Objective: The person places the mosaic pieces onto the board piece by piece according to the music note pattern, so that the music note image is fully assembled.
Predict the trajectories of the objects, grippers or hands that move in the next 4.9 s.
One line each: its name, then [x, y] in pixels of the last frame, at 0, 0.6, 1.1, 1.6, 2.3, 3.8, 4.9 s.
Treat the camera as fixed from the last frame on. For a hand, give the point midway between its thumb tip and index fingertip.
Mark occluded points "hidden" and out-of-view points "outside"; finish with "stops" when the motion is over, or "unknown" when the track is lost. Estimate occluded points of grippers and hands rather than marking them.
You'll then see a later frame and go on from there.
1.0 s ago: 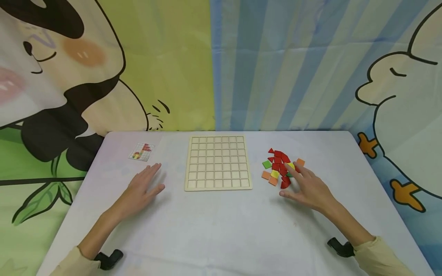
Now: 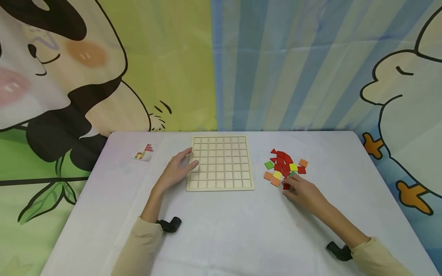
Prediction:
red quarter-circle tile: [287, 186] [285, 186] [283, 181] [230, 175] [219, 183] stops
left hand: [193, 155] [191, 165] [190, 170] stops
right hand: [282, 191] [280, 190] [277, 185] [225, 178] [215, 185] [276, 181] [295, 167]

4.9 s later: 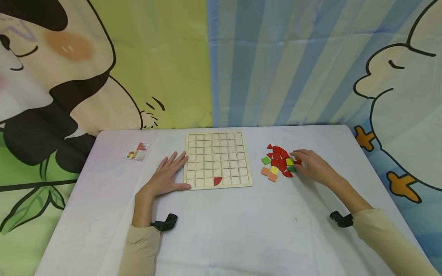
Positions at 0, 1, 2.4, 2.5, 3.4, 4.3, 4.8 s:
yellow square tile: [290, 162] [292, 152] [207, 183] stops
dark green quarter-circle tile: [292, 169] [292, 169] [292, 169] [292, 169] [292, 169] [286, 164] [201, 182]
right hand: [291, 163] [289, 157] [209, 191] [218, 193] [292, 179] [284, 171] [201, 186]

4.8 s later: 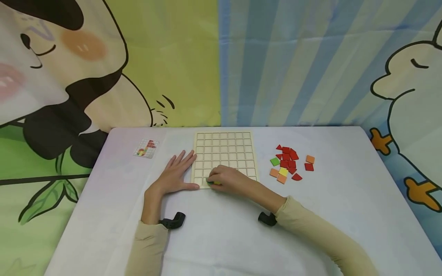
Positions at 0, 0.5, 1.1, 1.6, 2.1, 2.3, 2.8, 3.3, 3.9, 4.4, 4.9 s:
right hand: [208, 186] [206, 186] [208, 187] [251, 197] [272, 199] [281, 199] [287, 190] [286, 187] [289, 189] [286, 184] [281, 179]

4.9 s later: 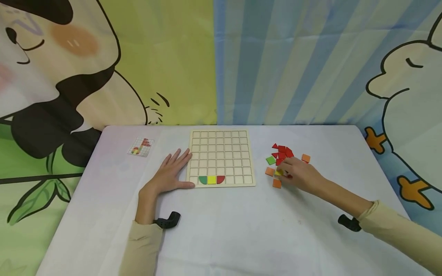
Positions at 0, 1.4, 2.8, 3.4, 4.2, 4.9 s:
yellow square tile: [279, 172] [211, 172] stops
orange square tile: [277, 183] hidden [273, 183] [223, 171] stops
right hand: [277, 178] [210, 178] [270, 188] [220, 175] [234, 181] [267, 178]

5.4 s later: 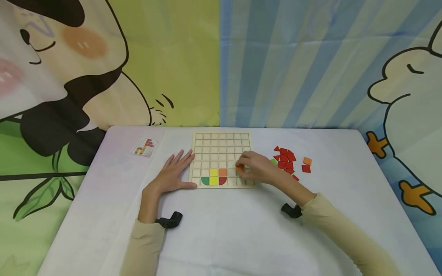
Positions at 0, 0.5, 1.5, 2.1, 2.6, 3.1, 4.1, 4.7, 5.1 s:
orange square tile: [240, 169] [206, 173] stops
red quarter-circle tile: [296, 178] [296, 178] [296, 178] [296, 178] [296, 178] [292, 180] [291, 184] [253, 168] [207, 164]
right hand: [237, 172] [203, 177] [226, 189] [295, 175] [296, 182] [292, 187] [289, 187] [251, 173] [206, 168]

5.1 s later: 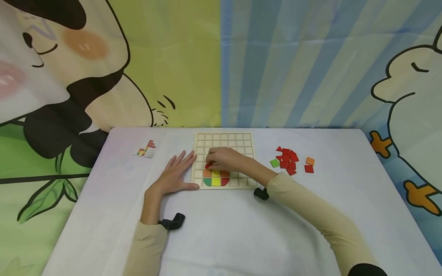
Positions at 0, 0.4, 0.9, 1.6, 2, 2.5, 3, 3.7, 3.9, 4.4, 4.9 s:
red mosaic tile: [291, 172] [291, 172] [291, 172] [291, 172] [291, 172] [291, 172] [291, 174] [268, 171] [239, 168] [216, 164] [215, 165]
right hand: [208, 169] [207, 170] [213, 170] [275, 194] [301, 181] [295, 177] [291, 180] [263, 176] [234, 173] [212, 169] [210, 168]

